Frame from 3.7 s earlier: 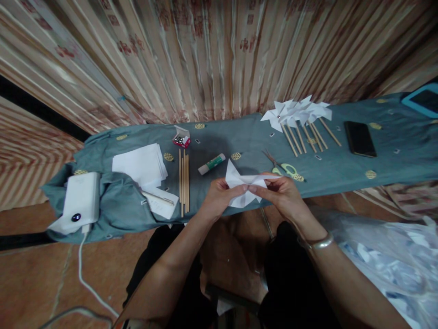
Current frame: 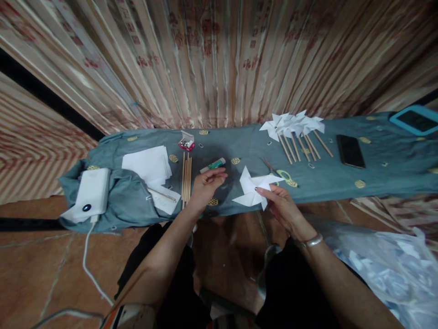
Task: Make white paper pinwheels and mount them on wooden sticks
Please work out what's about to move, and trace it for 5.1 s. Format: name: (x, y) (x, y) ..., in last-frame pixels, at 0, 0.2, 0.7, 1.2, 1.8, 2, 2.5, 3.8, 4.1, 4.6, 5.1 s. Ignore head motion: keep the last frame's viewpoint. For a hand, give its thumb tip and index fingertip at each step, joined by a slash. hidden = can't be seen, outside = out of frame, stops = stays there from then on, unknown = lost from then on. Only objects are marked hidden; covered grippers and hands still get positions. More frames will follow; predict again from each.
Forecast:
white paper pinwheel: (255, 189) (260, 191) (265, 193) (263, 193) (257, 193) (254, 197) (254, 212) (269, 203) (270, 202) (269, 202) (264, 191)
wooden stick: (190, 180) (190, 181) (189, 184) (189, 185) (193, 184) (197, 178) (247, 189) hidden hidden hidden hidden
small metal thumbtack: (255, 189) (261, 191) (266, 194) (264, 193) (258, 193) (255, 198) hidden hidden hidden hidden hidden
left hand: (226, 178)/(226, 171) (205, 173)/(208, 167) (189, 175)/(190, 169) (189, 175)/(191, 174) (194, 177)/(197, 173) (201, 171)/(202, 169) (247, 197)/(249, 196) (260, 200)/(251, 215) (261, 201)/(250, 217) (262, 207)/(252, 217) (253, 203)/(252, 212)
right hand: (257, 189)/(254, 189) (262, 192)/(261, 191) (268, 194)/(267, 193) (265, 194)/(265, 194) (260, 196)/(259, 196) (258, 200)/(255, 200) (262, 211)/(253, 209) (278, 203)/(277, 195) (278, 203)/(277, 196) (278, 201)/(276, 195) (271, 192)/(269, 191)

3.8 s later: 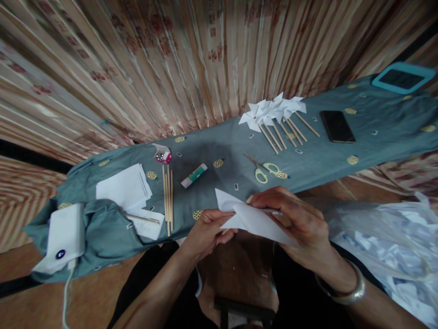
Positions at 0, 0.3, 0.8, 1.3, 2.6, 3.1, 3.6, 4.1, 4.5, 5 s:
white paper pinwheel: (249, 217) (250, 216) (249, 215) (245, 200) (219, 204) (222, 203) stops
wooden stick: hidden hidden hidden hidden (213, 268) (218, 257) (219, 252) (218, 249) stops
left hand: (239, 216)/(234, 232) (240, 217)/(234, 234) (242, 223)/(236, 234) (236, 216)/(237, 226) (223, 224)/(222, 230) (226, 220)/(226, 223) (227, 219)/(229, 220) stops
right hand: (259, 215)/(254, 210) (259, 215)/(254, 210) (259, 213)/(253, 209) (251, 201)/(251, 199) (218, 211)/(221, 205) (222, 204)/(230, 199) (224, 202)/(231, 196) stops

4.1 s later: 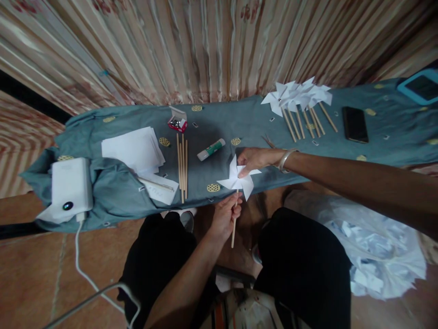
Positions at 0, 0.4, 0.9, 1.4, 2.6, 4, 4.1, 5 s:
white paper pinwheel: (238, 177) (238, 178) (238, 177) (243, 175) (260, 125) (278, 139) (277, 139) (272, 134)
wooden stick: (235, 218) (236, 217) (236, 216) (237, 219) (254, 172) (259, 182) (258, 181) (257, 176)
small metal thumbtack: hidden hidden hidden (243, 175) (260, 125) (278, 139) (278, 138) (270, 135)
left hand: (242, 193)/(243, 195) (242, 192)/(243, 196) (242, 193)/(243, 195) (244, 194)/(244, 195) (262, 148)/(259, 152) (271, 174)/(263, 172) (271, 174)/(263, 172) (266, 171)/(259, 168)
right hand: (239, 179)/(246, 174) (239, 178)/(245, 174) (239, 178)/(244, 176) (238, 172)/(247, 173) (248, 183)/(252, 194) (301, 143)/(298, 141) (300, 144)/(296, 142) (284, 153)/(278, 158)

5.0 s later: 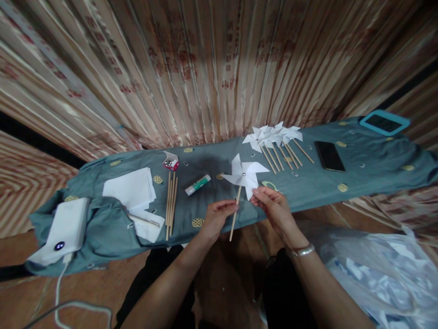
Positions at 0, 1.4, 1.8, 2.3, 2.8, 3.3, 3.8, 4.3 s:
white paper pinwheel: (244, 174) (246, 177) (245, 176) (244, 176) (250, 181) (248, 180) (245, 177) (242, 176)
small metal thumbtack: (244, 174) (246, 177) (245, 176) (244, 176) (250, 181) (248, 180) (245, 177) (242, 176)
right hand: (253, 190)/(253, 194) (281, 176)/(267, 175) (280, 176)/(262, 182) (271, 180)/(255, 189) (276, 175)/(271, 170) (266, 182)/(267, 181) (259, 187)/(261, 188) (251, 191)/(252, 194)

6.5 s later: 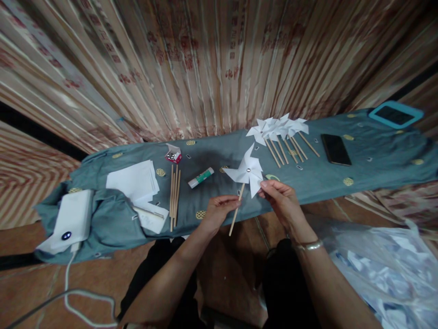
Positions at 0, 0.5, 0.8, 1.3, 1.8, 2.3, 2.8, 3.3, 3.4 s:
right hand: (260, 184)/(261, 187) (249, 190)/(248, 195) (279, 175)/(275, 180) (268, 180)/(266, 177) (258, 185)/(257, 190) (249, 189)/(248, 195) (260, 187)/(260, 197) (276, 177)/(274, 186) (273, 179)/(271, 185)

